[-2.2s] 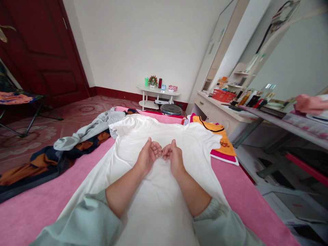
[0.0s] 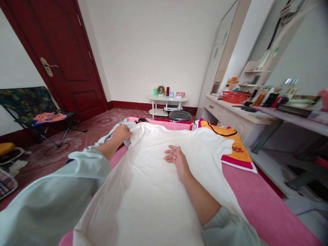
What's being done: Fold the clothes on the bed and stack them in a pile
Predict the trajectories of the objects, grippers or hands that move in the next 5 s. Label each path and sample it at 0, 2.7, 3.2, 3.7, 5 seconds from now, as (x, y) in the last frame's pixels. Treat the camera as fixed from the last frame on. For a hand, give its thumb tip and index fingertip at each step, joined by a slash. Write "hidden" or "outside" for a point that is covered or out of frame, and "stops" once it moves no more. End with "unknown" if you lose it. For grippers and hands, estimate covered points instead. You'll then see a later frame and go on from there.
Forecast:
white Popeye T-shirt: (159, 178) (172, 180) (175, 174) (177, 174) (175, 179)
left hand: (134, 134)/(131, 132) (167, 160)/(164, 150) (168, 159)/(164, 150) unknown
right hand: (179, 146)/(170, 147) (179, 139)/(182, 136) unknown

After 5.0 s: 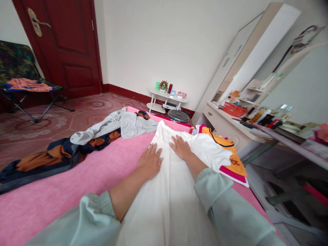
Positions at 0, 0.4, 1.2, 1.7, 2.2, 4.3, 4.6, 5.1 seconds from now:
white Popeye T-shirt: (170, 181) (171, 192) (179, 187) (175, 201) (174, 193) (170, 173) (170, 173) (167, 174)
left hand: (162, 158)/(162, 149) (162, 158)/(162, 149) (162, 159)/(162, 150) (162, 159)/(163, 151) (178, 154)/(179, 145) (170, 146)/(172, 145) (166, 138)/(160, 129) (158, 139)/(157, 132)
right hand: (170, 143)/(172, 137) (172, 161)/(172, 151) (218, 141)/(219, 143) (212, 185)/(211, 183) unknown

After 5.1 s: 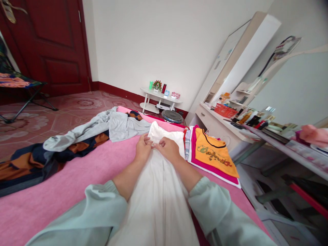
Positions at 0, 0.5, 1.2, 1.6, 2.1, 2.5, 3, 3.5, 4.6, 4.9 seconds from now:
white Popeye T-shirt: (160, 179) (160, 179) (161, 181) (163, 181) (163, 180) (160, 182) (157, 198) (156, 205) outside outside
left hand: (151, 141)/(149, 134) (153, 140)/(150, 132) (164, 154)/(171, 150) (166, 160)/(173, 162) (159, 151)/(162, 151) (163, 150)/(162, 153) (157, 149)/(160, 143) (151, 177)/(157, 163) unknown
right hand: (157, 145)/(160, 144) (156, 151)/(155, 153) (172, 153)/(167, 145) (165, 145)/(162, 146) (174, 141)/(172, 141) (163, 149)/(164, 141) (163, 157)/(166, 147) (184, 212)/(175, 189) outside unknown

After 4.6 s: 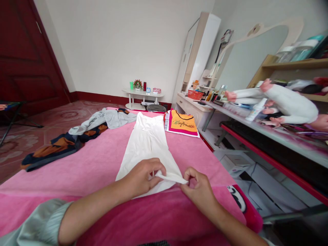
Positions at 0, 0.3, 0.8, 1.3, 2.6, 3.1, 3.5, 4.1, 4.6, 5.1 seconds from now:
left hand: (160, 179)/(165, 179) (157, 186)/(174, 181) (138, 183)/(145, 184) (118, 183)/(128, 184) (128, 192)/(132, 193) (117, 175)/(130, 172) (121, 175)/(129, 175) (149, 170)/(150, 168) (146, 125)/(146, 125) (149, 124)/(146, 124)
right hand: (183, 184)/(187, 185) (188, 187)/(188, 189) (192, 188)/(188, 194) (178, 183)/(162, 181) (150, 126)/(150, 125) (172, 158)/(162, 152) (173, 165)/(163, 162) (167, 137)/(164, 138) (149, 140)/(148, 134) unknown

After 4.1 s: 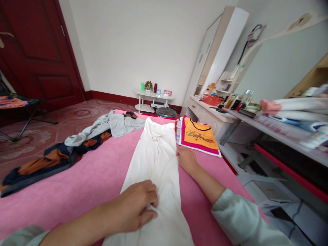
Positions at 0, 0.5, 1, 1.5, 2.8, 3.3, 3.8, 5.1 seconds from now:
white Popeye T-shirt: (155, 171) (154, 164) (154, 162) (153, 162) (154, 181) (154, 158) (154, 164) (154, 163)
left hand: (155, 215)/(157, 212) (155, 137)/(154, 136) (158, 134)/(155, 133) (156, 139)/(158, 132) unknown
right hand: (180, 154)/(176, 155) (157, 157)/(156, 147) unknown

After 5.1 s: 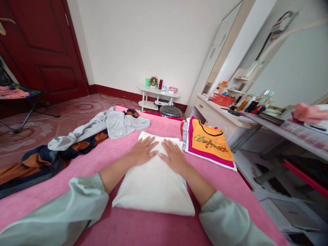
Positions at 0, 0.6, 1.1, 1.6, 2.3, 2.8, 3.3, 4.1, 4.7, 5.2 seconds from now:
white Popeye T-shirt: (155, 174) (156, 171) (157, 168) (156, 168) (159, 170) (162, 168) (162, 171) (150, 166) (140, 142) (167, 175)
left hand: (158, 152)/(159, 143) (151, 150)/(151, 139) (140, 165)/(142, 155) (153, 169)/(153, 156) (162, 174)/(161, 158) (162, 174)/(160, 158) (162, 174)/(160, 158) (135, 175)/(129, 168) (128, 156)/(131, 152) (150, 158)/(146, 160)

